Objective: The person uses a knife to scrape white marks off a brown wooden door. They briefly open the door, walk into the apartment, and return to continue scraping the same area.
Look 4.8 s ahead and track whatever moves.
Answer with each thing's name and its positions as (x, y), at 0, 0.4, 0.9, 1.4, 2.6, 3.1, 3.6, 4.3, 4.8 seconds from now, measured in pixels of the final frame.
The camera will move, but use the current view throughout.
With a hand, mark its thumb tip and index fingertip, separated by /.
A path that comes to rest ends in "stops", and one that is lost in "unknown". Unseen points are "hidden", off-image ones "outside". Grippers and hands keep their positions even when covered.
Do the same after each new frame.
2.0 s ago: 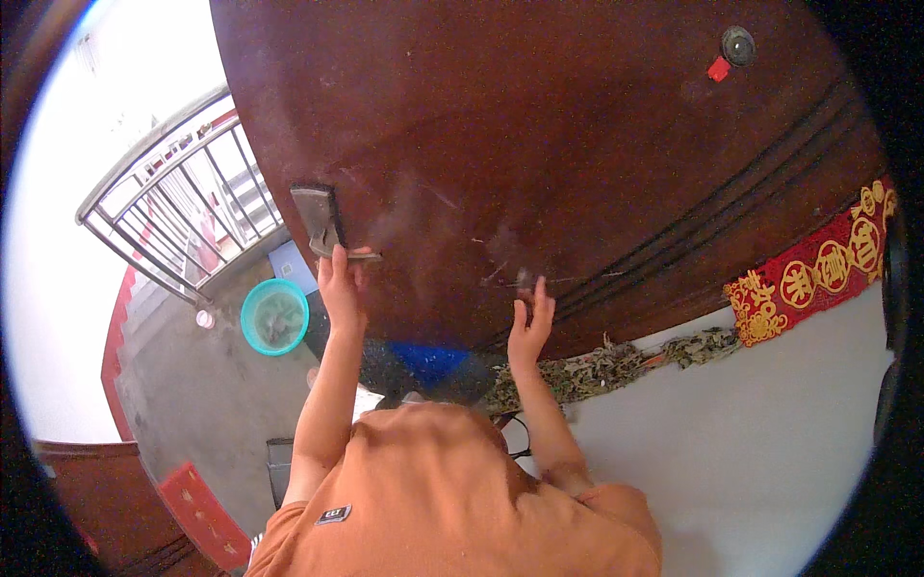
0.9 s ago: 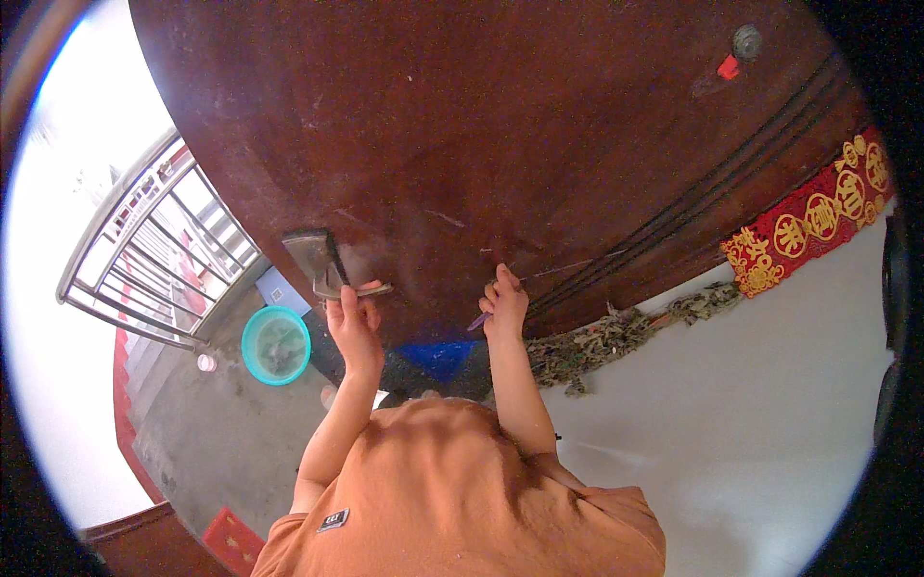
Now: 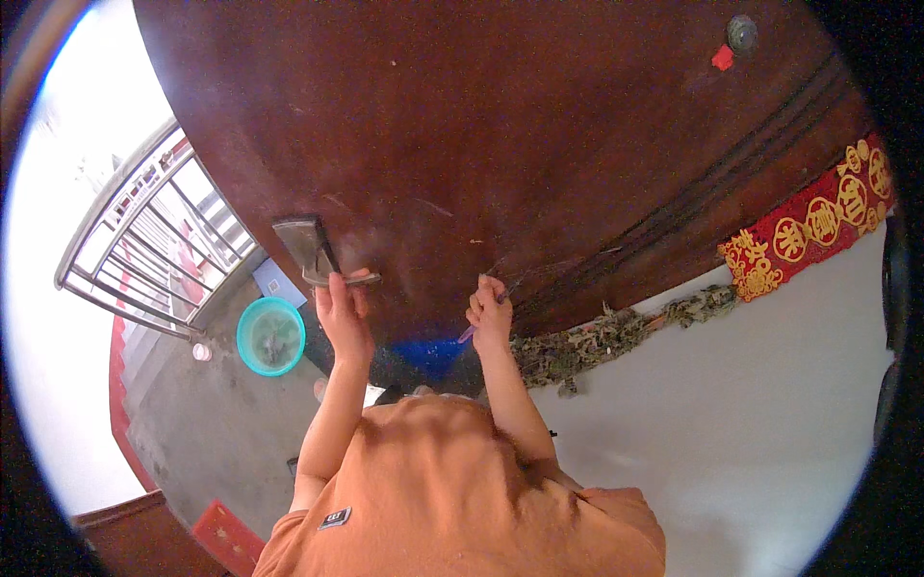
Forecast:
small knife with purple handle: (482, 314) (524, 316) (516, 309) (480, 180) (478, 167) (487, 166) (508, 183) (525, 243) (500, 251)
left hand: (333, 276)/(343, 276) (328, 273)/(339, 272) (329, 273)/(338, 276) (330, 267)/(342, 271) (336, 259)/(344, 262) (338, 255)/(347, 259) (340, 256)/(347, 260) (335, 262)/(345, 270) (328, 269)/(335, 269)
right hand: (483, 281)/(481, 285) (522, 296)/(510, 302) (509, 319)/(518, 295) (483, 187)/(434, 175) (483, 173)/(429, 171) (490, 174)/(441, 171) (505, 197)/(462, 187) (525, 250)/(498, 236) (496, 251)/(500, 240)

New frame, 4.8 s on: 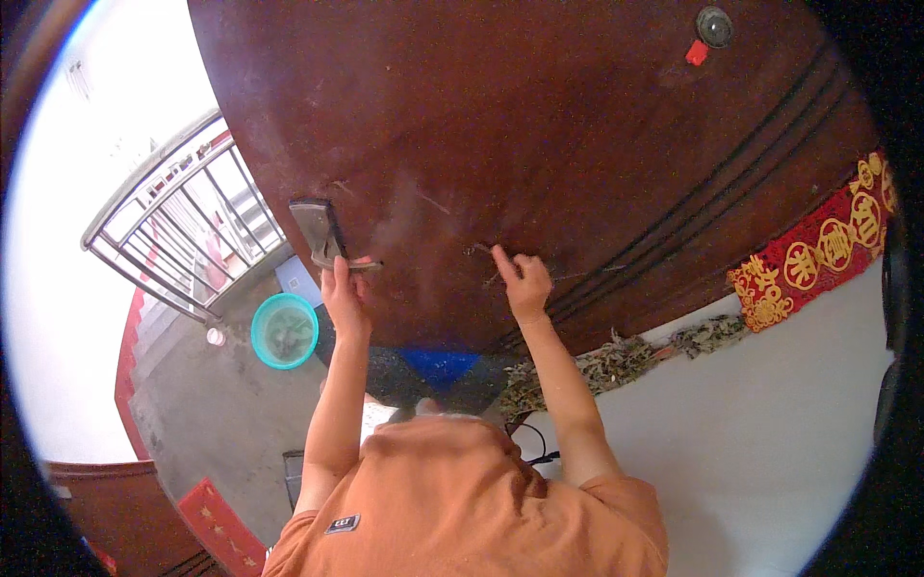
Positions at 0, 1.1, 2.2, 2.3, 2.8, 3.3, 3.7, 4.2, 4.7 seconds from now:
small knife with purple handle: (504, 260) (551, 241) (603, 280) (627, 285) (645, 266) (646, 265) (628, 280) (593, 282) (596, 279)
left hand: (337, 258)/(343, 260) (332, 259)/(341, 264) (318, 253)/(334, 255) stops
right hand: (500, 260)/(504, 249) (527, 243)/(538, 249) (601, 286)/(621, 277) (621, 288)/(642, 281) (641, 270)/(660, 265) (641, 269)/(658, 263) (622, 283)/(641, 272) (589, 288)/(605, 269) (595, 287)/(607, 268)

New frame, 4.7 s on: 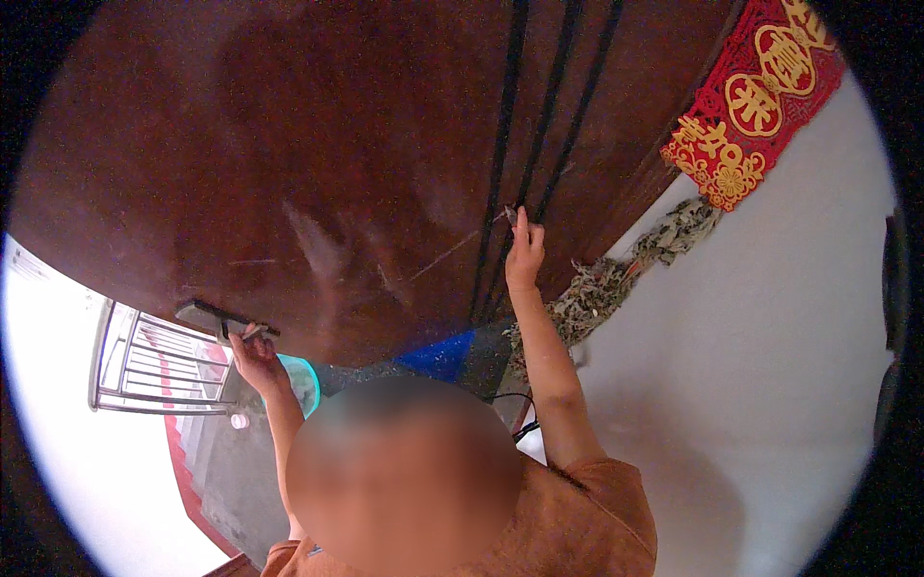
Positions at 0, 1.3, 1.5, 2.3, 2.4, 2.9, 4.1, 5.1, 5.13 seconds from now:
small knife with purple handle: (515, 225) (501, 236) (503, 237) (513, 238) (520, 234) (503, 240) (520, 226) (504, 238) (506, 237)
right hand: (520, 233)/(520, 208) (511, 248)/(499, 221) (514, 245)/(506, 219) (519, 245)/(518, 223) (521, 243)/(521, 221) (516, 249)/(509, 226) (518, 234)/(528, 211) (511, 248)/(506, 223) (513, 248)/(509, 223)

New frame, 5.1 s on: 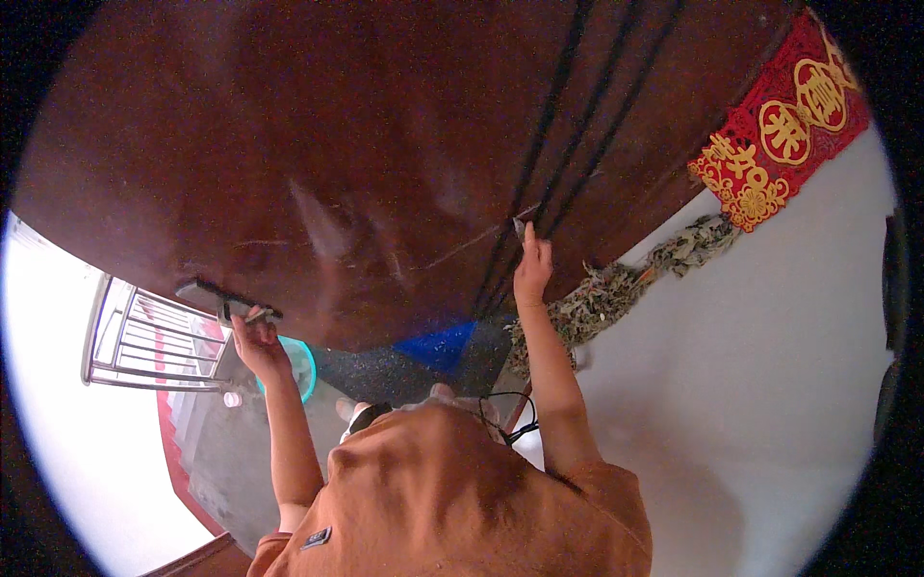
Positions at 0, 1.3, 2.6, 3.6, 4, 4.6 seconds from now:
right hand: (529, 247)/(527, 221) (536, 241)/(539, 216) (512, 241)/(514, 239) (509, 240)/(509, 235) (520, 242)/(521, 238) (516, 240)/(517, 235)

